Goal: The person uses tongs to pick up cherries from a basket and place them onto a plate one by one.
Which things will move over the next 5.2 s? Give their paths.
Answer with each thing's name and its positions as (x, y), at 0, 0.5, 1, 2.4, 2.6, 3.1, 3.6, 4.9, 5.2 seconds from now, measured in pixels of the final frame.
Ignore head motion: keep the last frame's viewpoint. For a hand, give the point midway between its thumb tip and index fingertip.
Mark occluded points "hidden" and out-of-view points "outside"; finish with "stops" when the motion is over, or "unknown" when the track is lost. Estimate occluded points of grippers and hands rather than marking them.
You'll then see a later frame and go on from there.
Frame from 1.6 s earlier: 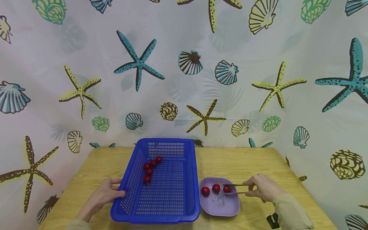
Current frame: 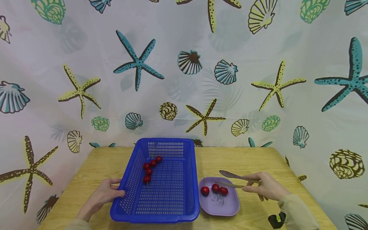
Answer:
metal tongs: (235, 181) (233, 177) (227, 172) (192, 163) (186, 163) (173, 166) (168, 167) (152, 176) (151, 175)
right hand: (239, 180) (236, 176) (231, 171) (200, 167) (195, 166) (183, 167) (177, 168) (163, 174) (161, 174)

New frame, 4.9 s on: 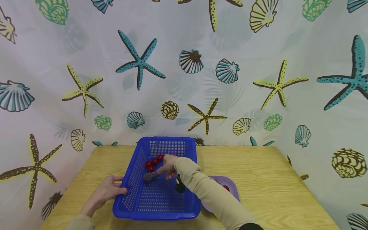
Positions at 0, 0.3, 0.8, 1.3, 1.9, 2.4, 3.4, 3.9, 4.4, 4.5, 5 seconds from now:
metal tongs: (154, 174) (153, 174) (154, 173) (159, 166) (168, 164) (188, 159) (224, 156) (233, 159) (232, 168) (232, 170) (226, 182)
red cherry: (148, 177) (147, 177) (149, 175) (151, 169) (159, 164) (179, 156) (212, 152) (220, 155) (220, 166) (219, 169) (216, 185)
right hand: (164, 172) (163, 172) (165, 170) (169, 167) (178, 165) (197, 163) (228, 159) (237, 162) (236, 169) (234, 170) (230, 182)

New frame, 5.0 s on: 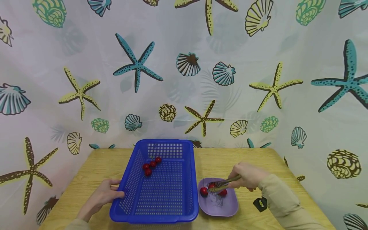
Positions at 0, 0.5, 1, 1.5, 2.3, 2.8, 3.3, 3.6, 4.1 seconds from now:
metal tongs: (223, 184) (220, 191) (218, 192) (218, 192) (222, 184) (225, 177) (223, 172) (219, 167) (205, 160)
red cherry: (213, 187) (210, 194) (210, 195) (208, 197) stops
right hand: (227, 184) (224, 190) (223, 191) (224, 192) (226, 183) (229, 177) (228, 172) (225, 167) (212, 160)

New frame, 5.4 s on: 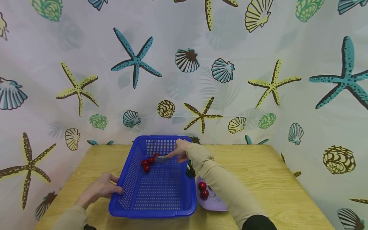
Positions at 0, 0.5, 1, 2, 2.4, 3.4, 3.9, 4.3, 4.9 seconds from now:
metal tongs: (165, 157) (155, 163) (152, 166) (162, 161) (169, 161) (198, 159) (213, 164) (220, 167) (223, 181)
red cherry: (147, 168) (147, 168) (146, 168) (155, 163) (160, 162) (188, 157) (201, 162) (209, 166) (214, 183)
right hand: (174, 156) (163, 157) (161, 156) (171, 159) (178, 161) (206, 162) (219, 165) (227, 167) (230, 177)

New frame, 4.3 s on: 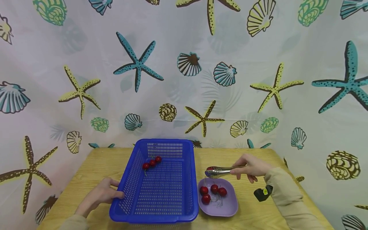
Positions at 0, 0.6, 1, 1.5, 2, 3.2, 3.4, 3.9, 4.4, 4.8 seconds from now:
metal tongs: (223, 171) (225, 185) (224, 188) (223, 190) (223, 191) (225, 185) (224, 182) (225, 175) (219, 168) (211, 167)
red cherry: (210, 170) (216, 187) (216, 193) (215, 196) stops
right hand: (229, 171) (232, 182) (231, 185) (230, 186) (231, 186) (232, 182) (232, 180) (231, 174) (224, 167) (216, 165)

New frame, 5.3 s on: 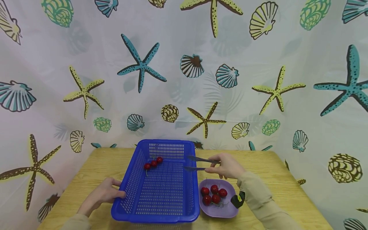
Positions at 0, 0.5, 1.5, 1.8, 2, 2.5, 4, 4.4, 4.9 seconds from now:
metal tongs: (201, 164) (191, 159) (175, 156) (171, 157) (168, 158) (165, 160) (171, 155) (175, 153) (181, 153)
red cherry: (159, 160) (159, 160) (159, 160) (159, 160) (159, 160) (159, 160) (165, 153) (169, 152) (173, 150)
right hand: (206, 164) (194, 161) (179, 158) (175, 157) (174, 155) (172, 156) (174, 156) (180, 157) (187, 156)

